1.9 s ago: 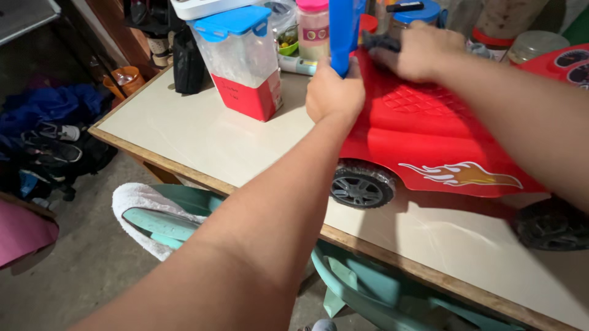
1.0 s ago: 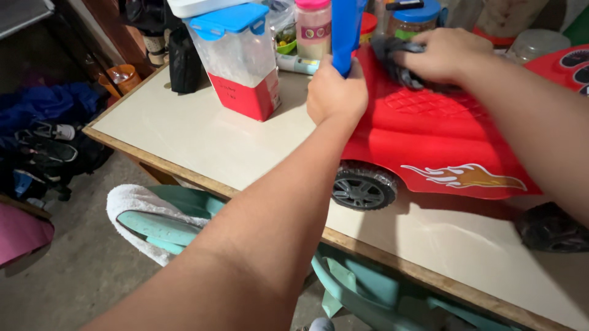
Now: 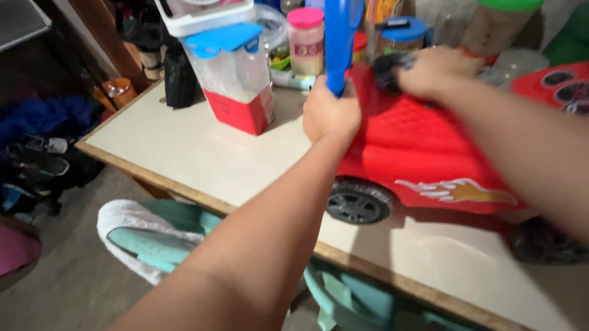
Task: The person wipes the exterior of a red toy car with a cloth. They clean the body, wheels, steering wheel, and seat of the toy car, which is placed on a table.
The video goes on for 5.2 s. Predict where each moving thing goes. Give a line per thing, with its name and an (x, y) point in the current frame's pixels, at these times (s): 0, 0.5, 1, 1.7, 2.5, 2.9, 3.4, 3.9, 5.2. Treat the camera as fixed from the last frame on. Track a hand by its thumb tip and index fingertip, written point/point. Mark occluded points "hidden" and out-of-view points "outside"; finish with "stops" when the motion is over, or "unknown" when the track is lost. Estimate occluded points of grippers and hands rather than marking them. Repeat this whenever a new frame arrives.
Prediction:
red ride-on toy car: (469, 143) (477, 141) (459, 137) (451, 139) (459, 143) (455, 138) (468, 139) (460, 137) (474, 130)
gray cloth: (414, 72) (417, 107) (408, 62) (403, 78) (412, 110) (400, 66) (418, 113) (467, 72) (458, 81)
left hand: (349, 77)/(336, 77) (348, 75)/(334, 74) (345, 75)/(331, 75) (346, 73)/(332, 73) (346, 80)/(339, 68) (347, 76)/(332, 74) (345, 71)/(320, 61) (338, 81)/(325, 72) (412, 58)/(388, 45)
right hand: (397, 72)/(413, 59) (383, 122)/(388, 96) (403, 62)/(419, 57) (370, 82)/(389, 65) (378, 123)/(387, 101) (387, 65)/(408, 59) (380, 127)/(395, 104) (442, 77)/(457, 66) (414, 83)/(421, 68)

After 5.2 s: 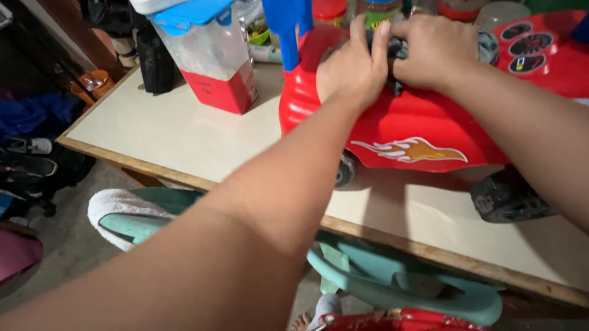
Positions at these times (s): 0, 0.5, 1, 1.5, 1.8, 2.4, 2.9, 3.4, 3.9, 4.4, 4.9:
red ride-on toy car: (451, 101) (441, 107) (437, 98) (448, 105) (440, 102) (436, 102) (433, 96) (444, 91) (439, 103) stops
gray cloth: (433, 51) (428, 45) (410, 40) (437, 65) (451, 42) (417, 41) (461, 36) (404, 61) (362, 47) (374, 60) (325, 40)
left hand: (383, 28)/(359, 16) (373, 32)/(357, 33) (380, 66)/(370, 50) (375, 67)/(368, 43) (364, 61)/(360, 44) (361, 61)/(356, 41) (361, 58)/(355, 40) outside (402, 39)/(364, 28) (428, 83)/(415, 65) (374, 42)/(360, 33)
right hand: (388, 56)/(394, 39) (420, 36)/(431, 48) (394, 38)/(407, 35) (401, 84)/(403, 63) (451, 52)/(449, 12) (420, 39)/(423, 18) (405, 53)/(406, 35) (434, 9)/(435, 3) (429, 79)/(429, 49) (441, 77)/(449, 53) (434, 102)/(454, 25)

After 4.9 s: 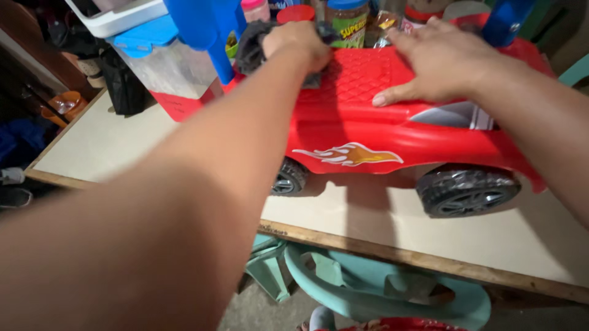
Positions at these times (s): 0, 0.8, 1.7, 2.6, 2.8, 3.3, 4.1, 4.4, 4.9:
red ride-on toy car: (391, 106) (399, 102) (397, 100) (426, 94) (429, 94) (427, 94) (416, 83) (413, 90) (409, 90)
gray cloth: (276, 51) (302, 59) (332, 65) (331, 68) (333, 69) (332, 67) (294, 42) (336, 66) (292, 47)
left hand: (320, 51)/(308, 42) (354, 70)/(339, 58) (388, 73)/(375, 45) (402, 60)/(385, 43) (407, 60)/(385, 45) (406, 61)/(383, 49) (350, 40)/(323, 33) (405, 71)/(380, 60) (339, 46)/(316, 41)
right hand: (383, 107)/(396, 29) (398, 132)/(393, 42) (403, 132)/(395, 30) (413, 124)/(394, 23) (417, 127)/(398, 27) (413, 127)/(397, 29) (417, 126)/(396, 16) (414, 128)/outside (411, 125)/(403, 0)

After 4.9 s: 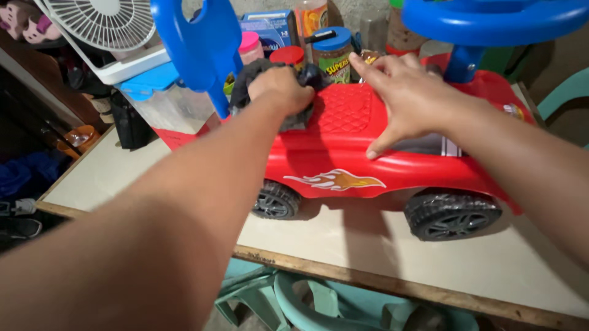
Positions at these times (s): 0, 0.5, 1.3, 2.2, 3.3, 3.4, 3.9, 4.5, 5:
red ride-on toy car: (373, 129) (379, 129) (372, 130) (378, 126) (355, 125) (345, 130) (357, 130) (355, 135) (357, 138)
gray cloth: (274, 92) (299, 97) (270, 91) (325, 107) (295, 108) (288, 109) (380, 107) (365, 119) (495, 134)
left hand: (311, 92)/(293, 87) (316, 99)/(310, 92) (314, 95)/(299, 88) (342, 129)/(347, 100) (334, 110)/(323, 97) (324, 104)/(313, 95) (425, 96)/(418, 78) (408, 112)/(387, 88) (505, 71)/(478, 90)
right hand: (376, 159)/(358, 56) (382, 157)/(377, 55) (372, 157)/(366, 59) (378, 154)/(362, 68) (375, 147)/(367, 97) (386, 136)/(384, 101) (432, 120)/(437, 93) (432, 134)/(444, 101) (498, 139)/(499, 97)

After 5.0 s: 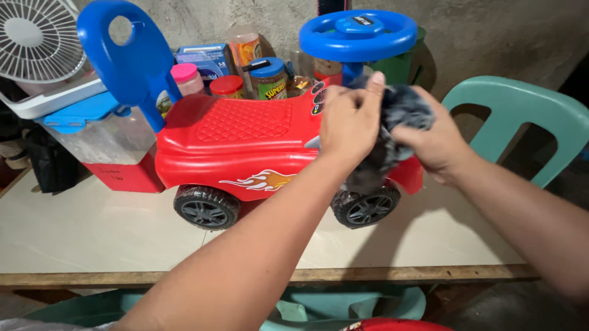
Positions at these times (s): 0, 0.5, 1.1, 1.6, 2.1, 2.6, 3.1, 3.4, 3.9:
red ride-on toy car: (287, 143) (284, 142) (276, 143) (277, 143) (330, 134) (381, 119) (375, 119) (378, 126) (403, 116)
gray cloth: (391, 129) (376, 135) (363, 147) (420, 136) (418, 105) (453, 107) (443, 90) (442, 109) (462, 75)
left hand: (385, 79)/(375, 96) (382, 100)/(333, 69) (364, 87)/(324, 83) (369, 71)/(336, 74) (395, 70)/(359, 71) (427, 77)/(401, 81) (402, 84)/(389, 87) (390, 88)/(378, 91) (406, 82)/(364, 92)
right hand: (393, 132)/(390, 101) (390, 99)/(411, 90) (376, 138)/(387, 109) (439, 113)/(459, 94) (412, 117)/(419, 87) (452, 135)/(456, 104) (449, 72)/(462, 55) (443, 127)/(435, 105) (461, 57)/(465, 29)

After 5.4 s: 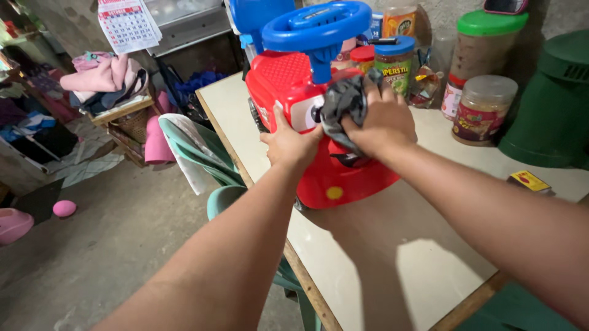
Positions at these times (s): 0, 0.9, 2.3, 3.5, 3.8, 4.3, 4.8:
red ride-on toy car: (313, 106) (324, 110) (325, 106) (313, 109) (317, 107) (326, 112) (328, 112)
gray cloth: (348, 109) (356, 126) (341, 156) (363, 148) (368, 150) (350, 142) (372, 153)
left hand: (327, 124)/(271, 104) (326, 128)/(278, 105) (289, 126)/(291, 117) (316, 130)/(280, 122) (324, 132)/(284, 119) (319, 137)/(292, 118) (335, 133)/(285, 126)
right hand: (345, 120)/(370, 76) (353, 115)/(365, 70) (321, 157)/(315, 135) (355, 160)/(360, 128) (367, 156)/(365, 126) (347, 157)/(347, 132) (373, 171)/(368, 139)

